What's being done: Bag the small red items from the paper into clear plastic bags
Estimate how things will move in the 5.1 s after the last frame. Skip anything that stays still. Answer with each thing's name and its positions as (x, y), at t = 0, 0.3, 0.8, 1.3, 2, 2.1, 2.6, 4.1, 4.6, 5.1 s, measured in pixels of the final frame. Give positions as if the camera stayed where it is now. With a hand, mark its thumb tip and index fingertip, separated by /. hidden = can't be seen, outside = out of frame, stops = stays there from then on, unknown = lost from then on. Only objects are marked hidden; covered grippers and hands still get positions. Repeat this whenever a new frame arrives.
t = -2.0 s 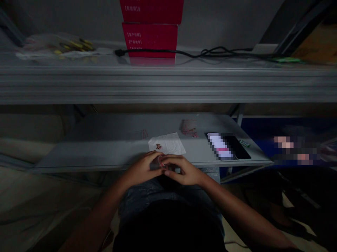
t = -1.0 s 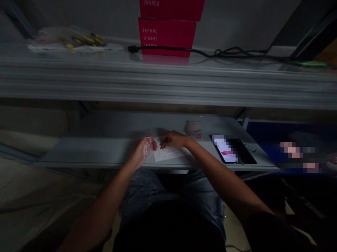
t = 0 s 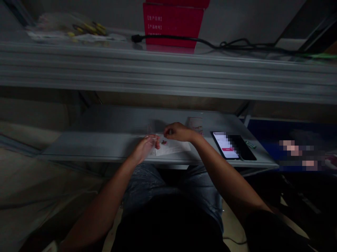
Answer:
small clear plastic bag: (151, 145) (152, 144) (151, 144) (151, 143) (150, 143) (151, 143) (158, 150) (175, 166) stops
left hand: (152, 138)/(158, 139) (152, 138)/(158, 139) (152, 138)/(159, 139) (150, 136)/(157, 138) (151, 136)/(158, 138) (152, 137)/(159, 138) (154, 141)/(164, 141) (171, 161)/(170, 168) (173, 165)/(172, 171) (175, 167)/(173, 174)
right hand: (166, 137)/(163, 137) (168, 143)/(165, 143) (167, 138)/(164, 139) (166, 135)/(161, 136) (166, 134)/(163, 134) (165, 131)/(161, 131) (170, 145)/(169, 148) (181, 160)/(182, 169) (177, 165)/(178, 172) (176, 167)/(177, 172)

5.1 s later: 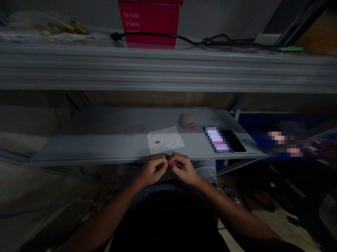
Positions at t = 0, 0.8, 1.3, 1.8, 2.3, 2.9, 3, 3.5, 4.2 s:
small clear plastic bag: (168, 165) (168, 164) (168, 159) (166, 157) (188, 121) (185, 121) hidden hidden hidden
small clear plastic bag: hidden hidden hidden hidden (139, 128) (138, 128) (138, 128) (151, 150) (147, 142)
left hand: (168, 163)/(166, 170) (166, 162)/(167, 166) (163, 157)/(162, 163) (159, 153)/(158, 160) (130, 128)/(126, 140) (141, 135)/(141, 125) (142, 134)/(142, 125) (157, 158)/(161, 146) (154, 147)/(152, 138)
right hand: (169, 164)/(170, 168) (170, 162)/(170, 166) (174, 156)/(175, 160) (174, 155)/(174, 160) (194, 114)/(193, 118) (187, 117)/(189, 125) (183, 124)/(185, 131) (164, 162)/(148, 158) (156, 144)/(155, 143)

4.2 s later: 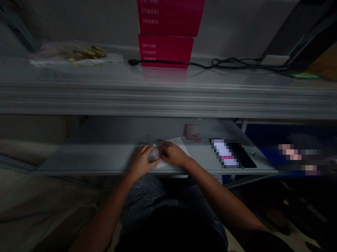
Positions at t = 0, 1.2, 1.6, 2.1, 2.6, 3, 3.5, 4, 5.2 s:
small clear plastic bag: (153, 154) (152, 154) (152, 154) (152, 154) (152, 154) (151, 155) (156, 167) (171, 176) (172, 170)
small red items: (163, 154) (163, 154) (159, 147) (158, 149) (157, 150) (156, 151) hidden hidden hidden
left hand: (159, 160)/(158, 149) (158, 159)/(156, 149) (158, 159)/(156, 148) (158, 159)/(156, 149) (157, 158)/(156, 148) (156, 157)/(155, 148) (145, 153)/(157, 154) (163, 164)/(175, 166) (166, 167)/(163, 161)
right hand: (161, 156)/(161, 155) (167, 154)/(167, 155) (162, 148)/(158, 146) (165, 151)/(164, 152) (164, 149)/(163, 151) (158, 150)/(155, 149) (174, 168)/(173, 170) (179, 170)/(177, 173) (180, 169)/(180, 170)

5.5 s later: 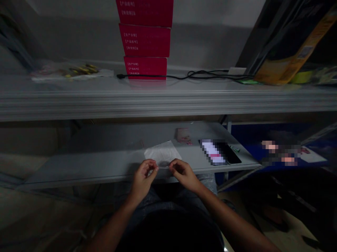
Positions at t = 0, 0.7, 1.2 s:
left hand: (158, 168)/(156, 164) (160, 171)/(160, 170) (154, 164)/(152, 164)
right hand: (170, 170)/(170, 170) (168, 174)/(167, 173) (176, 159)/(176, 163)

